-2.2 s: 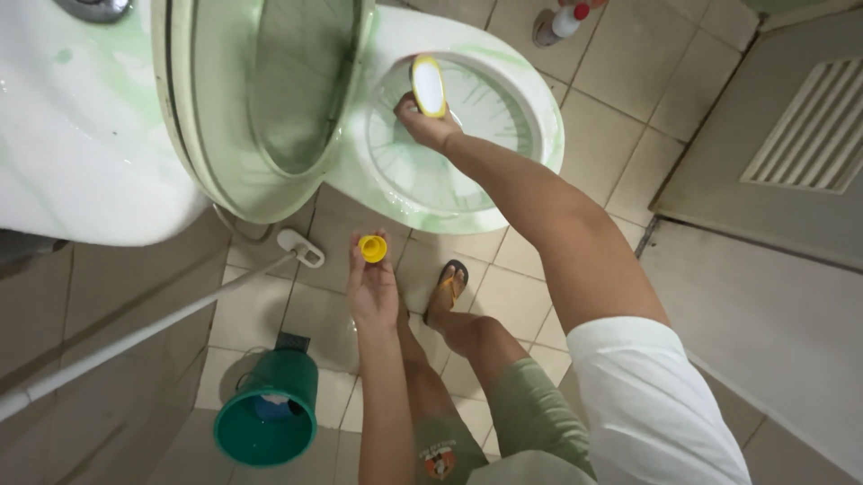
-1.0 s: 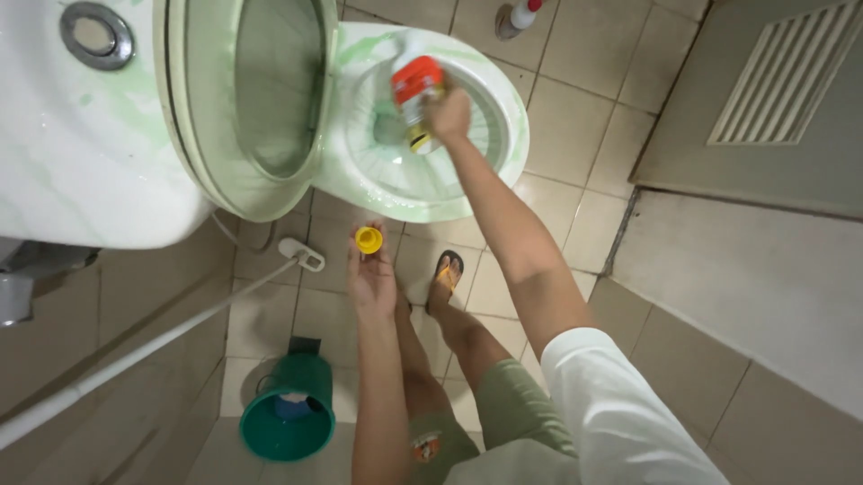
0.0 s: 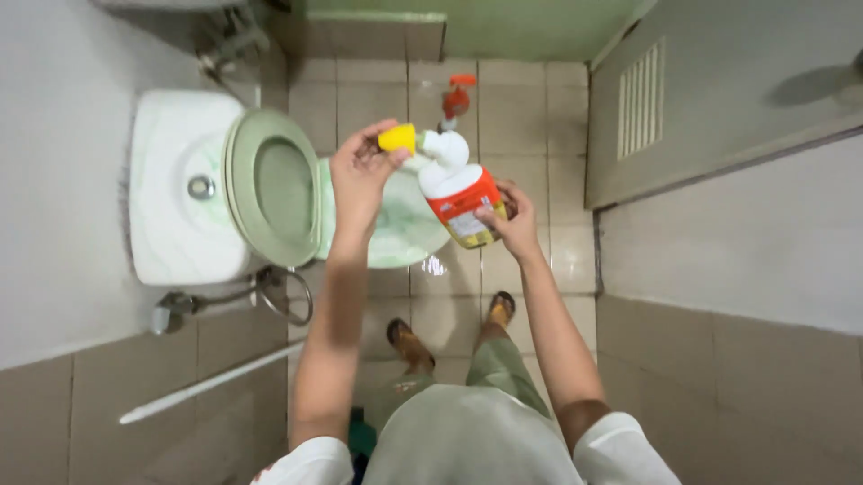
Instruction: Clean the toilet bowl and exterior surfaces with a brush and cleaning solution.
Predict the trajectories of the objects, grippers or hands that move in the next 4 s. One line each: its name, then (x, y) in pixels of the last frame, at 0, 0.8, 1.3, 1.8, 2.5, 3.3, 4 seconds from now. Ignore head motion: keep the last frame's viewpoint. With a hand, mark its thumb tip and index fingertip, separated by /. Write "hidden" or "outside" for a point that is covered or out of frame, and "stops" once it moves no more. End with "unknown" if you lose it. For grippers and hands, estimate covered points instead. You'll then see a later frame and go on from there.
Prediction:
white toilet cleaner bottle with red and yellow label: (458, 195) (565, 125) (577, 101) (570, 28) outside (601, 59) (570, 146)
yellow bottle cap: (396, 139) (545, 82) (635, 5) outside outside (612, 34) (577, 132)
left hand: (404, 152)/(392, 122) (622, 83)/(623, 58) (706, 10)/outside outside outside (640, 19)/outside (577, 133)/(572, 121)
right hand: (476, 211)/(485, 181) (646, 141)/(658, 107) (653, 81)/(653, 59) outside outside (634, 32)/(632, 6) (580, 125)/(575, 111)

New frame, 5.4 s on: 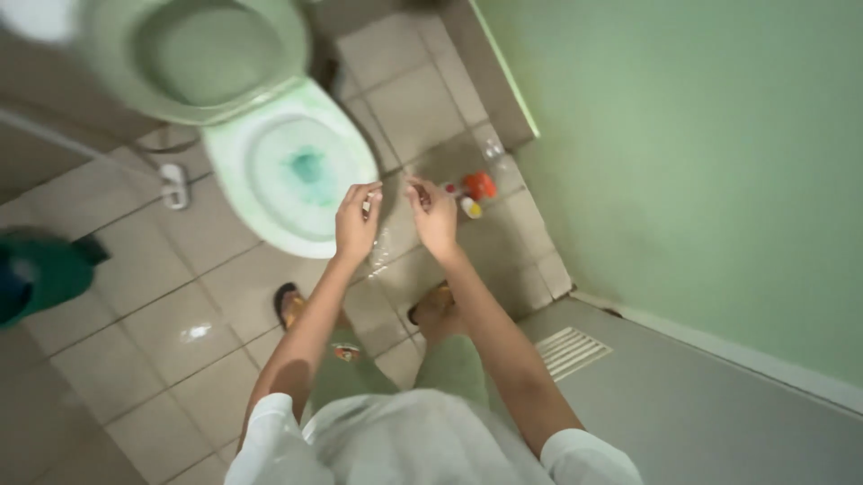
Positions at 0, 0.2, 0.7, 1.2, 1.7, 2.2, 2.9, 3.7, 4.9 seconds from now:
pale green toilet lid and seat: (200, 47) (200, 47) (200, 47) (217, 37) (214, 65) (251, 177) (298, 221) (272, 213) (272, 213)
left hand: (379, 194)/(380, 183) (288, 207)/(294, 201) (132, 147)/(134, 138) (144, 60)/(130, 25) (155, 89)/(160, 71) (249, 238)/(256, 216) (334, 280)/(342, 265) (257, 183)/(259, 155) (271, 62)/(276, 26)
right hand: (409, 187)/(409, 180) (316, 192)/(317, 192) (166, 120)/(174, 121) (180, 35)/(213, 32) (148, 65)/(183, 58) (263, 217)/(283, 218) (360, 276)/(375, 274) (278, 152)/(285, 151) outside

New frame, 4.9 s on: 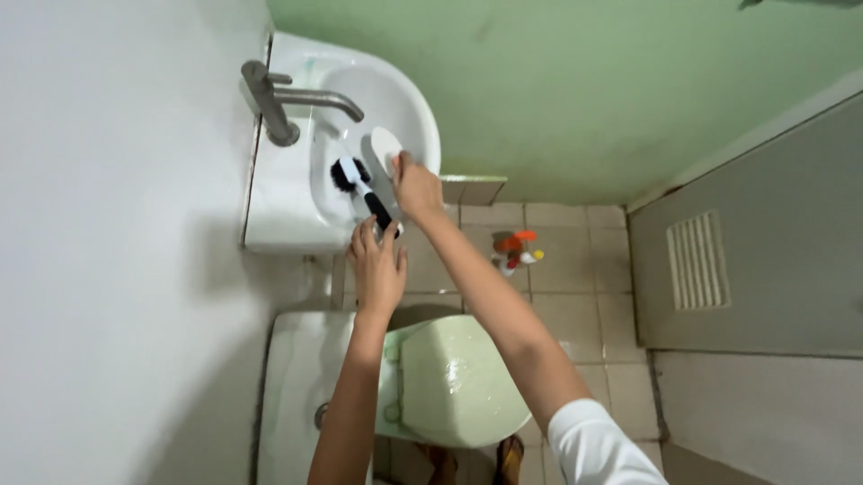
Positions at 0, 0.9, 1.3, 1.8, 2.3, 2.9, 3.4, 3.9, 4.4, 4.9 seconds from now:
white scrub brush with orange handle: (392, 158) (298, 370) (318, 378) (342, 354) (343, 423) (302, 366) (327, 311) (313, 411) (327, 361) (338, 339)
left hand: (403, 249)/(393, 223) (296, 443)/(289, 426) (303, 446)/(296, 429) (306, 439)/(299, 424) (295, 438)/(286, 423) (294, 453)/(285, 436) (291, 458)/(283, 440) (283, 459)/(275, 444) (277, 460)/(267, 444) (286, 452)/(276, 438)
right hand: (395, 160)/(402, 155) (320, 381)/(311, 355) (348, 402)/(326, 381) (372, 378)/(349, 350) (367, 441)/(344, 415) (338, 367)/(346, 367) (355, 344)/(333, 325) (345, 396)/(321, 380) (344, 354)/(355, 330) (347, 352)/(371, 335)

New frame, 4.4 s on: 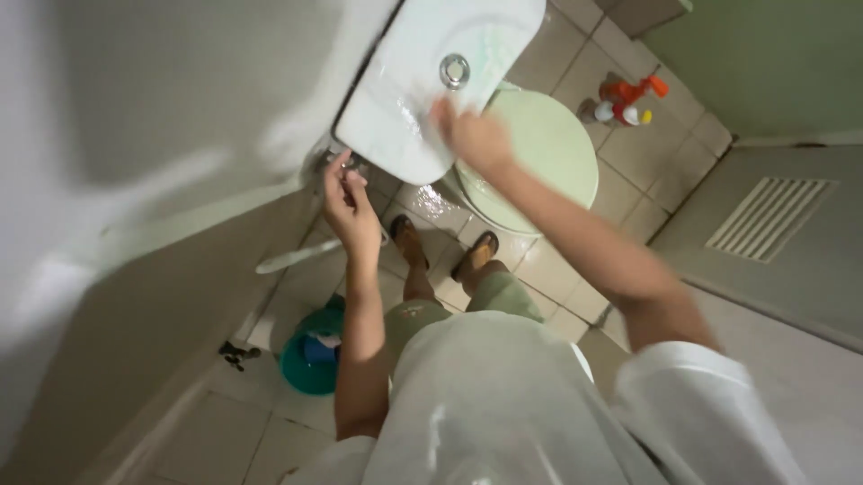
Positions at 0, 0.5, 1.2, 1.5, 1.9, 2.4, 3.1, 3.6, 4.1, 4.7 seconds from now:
white scrub brush with orange handle: (421, 105) (435, 89) (397, 58) (381, 83) (369, 93) (382, 38) (370, 27) (385, 60) (341, 131) (445, 13)
left hand: (351, 174)/(346, 153) (357, 173)/(351, 154) (356, 183)/(351, 166) (349, 184)/(342, 167) (345, 177)/(339, 160) (356, 177)/(351, 159) (341, 170)/(332, 153) (343, 166)/(337, 149) (355, 162)/(348, 143) (373, 162)/(372, 142)
right hand: (446, 104)/(463, 85) (442, 108)/(468, 104) (431, 58)/(433, 55) (421, 73)/(415, 70) (402, 109)/(392, 85) (412, 40)/(401, 23) (389, 30)/(395, 9) (408, 61)/(426, 43) (363, 137)/(364, 123) (459, 54)/(481, 62)

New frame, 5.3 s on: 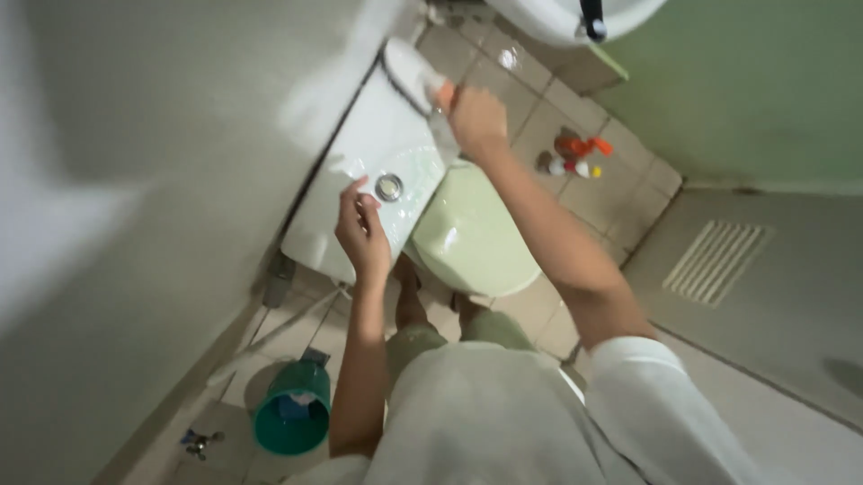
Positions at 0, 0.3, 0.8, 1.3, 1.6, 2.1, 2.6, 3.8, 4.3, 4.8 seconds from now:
white scrub brush with orange handle: (421, 79) (441, 97) (440, 165) (410, 205) (382, 173) (398, 126) (412, 110) (455, 122) (369, 140) (414, 138)
left hand: (366, 194)/(365, 178) (369, 196)/(369, 179) (373, 198)/(374, 183) (363, 198)/(363, 182) (363, 201)/(363, 185) (365, 214)/(363, 198) (367, 214)/(367, 196) (382, 203)/(386, 187) (380, 211)/(383, 197) (363, 211)/(363, 193)
right hand: (434, 96)/(457, 111) (457, 118)/(481, 131) (469, 188)/(483, 186) (438, 209)/(446, 197) (412, 172)/(436, 162) (410, 138)/(434, 129) (425, 144)/(445, 139) (455, 154)/(478, 167) (393, 154)/(416, 149) (434, 154)/(454, 148)

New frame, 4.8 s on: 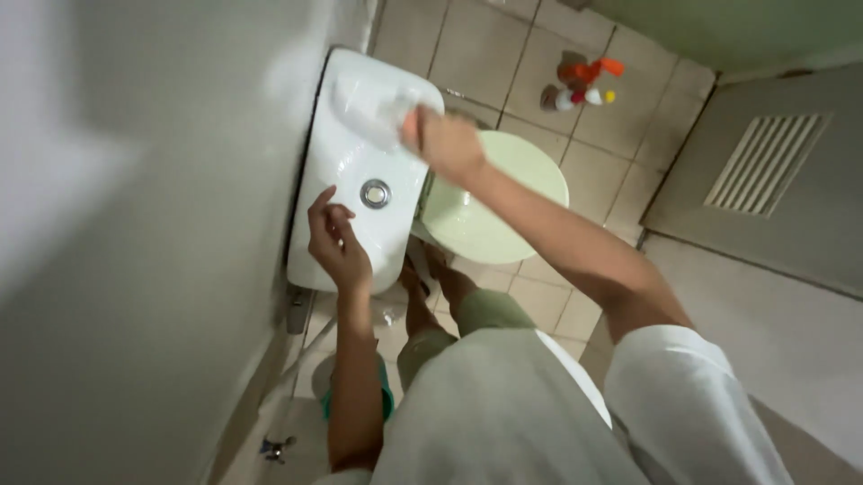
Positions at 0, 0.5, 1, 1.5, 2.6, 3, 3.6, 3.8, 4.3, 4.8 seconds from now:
white scrub brush with orange handle: (380, 115) (374, 133) (387, 187) (415, 151) (360, 186) (368, 190) (336, 186) (361, 182) (381, 170) (343, 128)
left hand: (336, 206)/(333, 188) (342, 215)/(340, 198) (332, 233)/(331, 215) (373, 239)/(371, 223) (345, 224)/(329, 212) (344, 225)/(331, 209) (350, 221)/(333, 206) (356, 221)/(337, 206) (372, 215)/(361, 209) (367, 208)/(366, 206)
right hand: (405, 125)/(427, 113) (393, 170)/(412, 155) (413, 210)/(420, 183) (436, 185)/(440, 169) (369, 231)/(368, 201) (380, 231)/(378, 202) (365, 227)/(354, 196) (382, 219)/(375, 193) (415, 195)/(401, 172) (387, 141)/(377, 131)

